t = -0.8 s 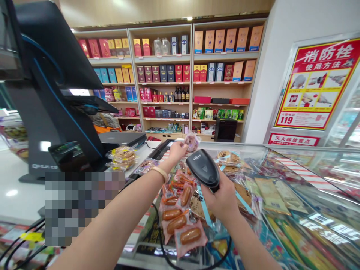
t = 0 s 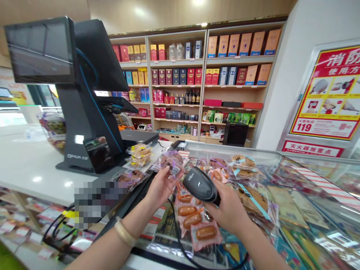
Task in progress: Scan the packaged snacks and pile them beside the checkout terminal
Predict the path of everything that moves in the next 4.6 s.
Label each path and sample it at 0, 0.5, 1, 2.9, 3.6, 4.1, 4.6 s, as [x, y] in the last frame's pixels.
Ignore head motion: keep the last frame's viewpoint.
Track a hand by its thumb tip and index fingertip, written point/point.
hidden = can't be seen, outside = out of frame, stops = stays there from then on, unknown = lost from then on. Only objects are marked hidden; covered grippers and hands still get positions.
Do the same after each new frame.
black barcode scanner: [200, 185] [199, 186] [204, 182] [214, 171] [204, 181] stops
purple snack packet: [172, 161] [172, 161] [138, 168] [133, 174] stops
blue-striped snack packet: [242, 162] [242, 162] [242, 162] [214, 147] [175, 150] [164, 152] [144, 159]
left hand: [171, 168]/[171, 166] [172, 168]/[173, 167] [138, 163]/[137, 162] [206, 157]/[209, 148] [179, 161]/[179, 148] [169, 162]/[163, 148] unknown
right hand: [205, 199]/[202, 192] [205, 200]/[202, 193] [210, 194]/[205, 183] [215, 184]/[215, 174] [208, 197]/[204, 191] [209, 196]/[205, 186] [210, 195]/[205, 182]

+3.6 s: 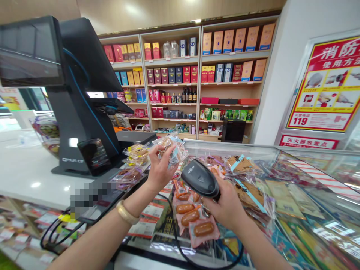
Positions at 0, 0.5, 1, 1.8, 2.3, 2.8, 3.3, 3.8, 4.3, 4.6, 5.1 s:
black barcode scanner: [200, 179] [203, 179] [203, 179] [202, 175] [199, 174] [201, 174] [209, 174] [209, 176] [210, 174] [204, 180] [204, 180]
blue-striped snack packet: [170, 149] [159, 152] [139, 160] [114, 170] stops
blue-striped snack packet: [240, 164] [240, 164] [240, 164] [240, 164] [243, 161] [196, 145] [177, 156] [177, 157] [176, 158] [174, 155] [173, 156]
left hand: [176, 161]/[175, 147] [166, 161]/[159, 147] unknown
right hand: [205, 195]/[201, 188] [206, 193]/[202, 183] [206, 192]/[202, 180] [206, 191]/[205, 184] [206, 192]/[208, 187] [206, 191]/[206, 186] [211, 186]/[207, 174] [210, 188]/[206, 178] [212, 187]/[208, 175] [208, 193]/[203, 184] [209, 192]/[203, 182]

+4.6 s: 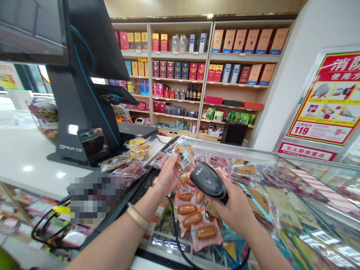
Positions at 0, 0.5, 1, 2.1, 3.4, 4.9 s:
black barcode scanner: [209, 181] [209, 181] [210, 180] [211, 173] [211, 173] [208, 183]
blue-striped snack packet: [182, 153] [182, 154] [128, 153] [116, 161] stops
blue-striped snack packet: hidden hidden hidden hidden [205, 145] [172, 159]
left hand: [178, 154]/[181, 154] [180, 155]/[181, 155] [128, 151]/[127, 151] unknown
right hand: [213, 196]/[208, 185] [214, 195]/[207, 184] [214, 194]/[210, 186] [214, 189]/[214, 181] [214, 189]/[214, 183] [214, 196]/[209, 183]

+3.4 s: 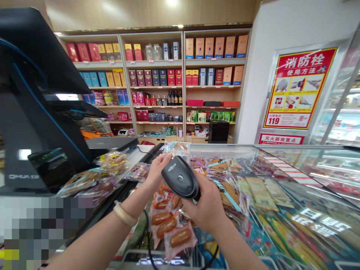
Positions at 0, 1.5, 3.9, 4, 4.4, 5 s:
black barcode scanner: [181, 178] [182, 188] [181, 178] [183, 177] [184, 179] [176, 192]
blue-striped snack packet: [176, 150] [146, 170] [94, 170] stops
purple snack packet: [198, 164] [198, 164] hidden hidden [155, 163] [150, 163]
left hand: [175, 155]/[179, 162] [136, 163]/[138, 161] unknown
right hand: [183, 194]/[184, 187] [188, 200]/[183, 188] [186, 192]/[186, 186] [188, 192]/[186, 184] [187, 192]/[187, 187] [182, 205]/[181, 199]

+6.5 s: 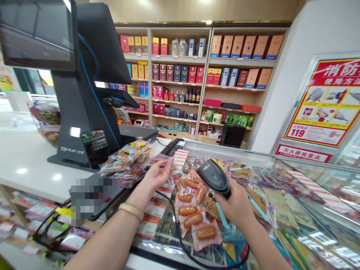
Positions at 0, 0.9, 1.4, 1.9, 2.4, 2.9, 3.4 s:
black barcode scanner: [214, 177] [205, 175] [208, 173] [215, 172] [212, 177] [204, 186] [208, 182]
yellow-labelled snack packet: [218, 163] [218, 164] [221, 166] [201, 146] [181, 157] [181, 158] [161, 154]
left hand: [167, 162]/[172, 159] [213, 156]/[214, 154] [221, 157]/[221, 157] [197, 146]/[204, 149] [179, 158]/[184, 155] [180, 159]/[184, 155] [169, 158]/[169, 151]
right hand: [217, 189]/[214, 177] [210, 191]/[212, 184] [214, 186]/[215, 181] [216, 184]/[218, 180] [216, 191]/[213, 183] [213, 200]/[209, 195] [214, 195]/[209, 185]

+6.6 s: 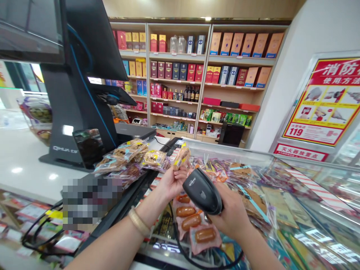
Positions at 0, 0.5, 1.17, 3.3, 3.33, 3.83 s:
black barcode scanner: [202, 191] [207, 184] [213, 176] [215, 170] stops
yellow-labelled snack packet: [181, 157] [191, 159] [194, 162] [172, 153] stops
left hand: [182, 167]/[182, 163] [178, 161]/[184, 162] [177, 161]/[182, 160] [249, 178]/[246, 163] [248, 181]/[247, 164] [247, 170]/[246, 165]
right hand: [208, 203]/[209, 202] [209, 196]/[212, 195] [217, 189]/[216, 184] [219, 184]/[221, 182] stops

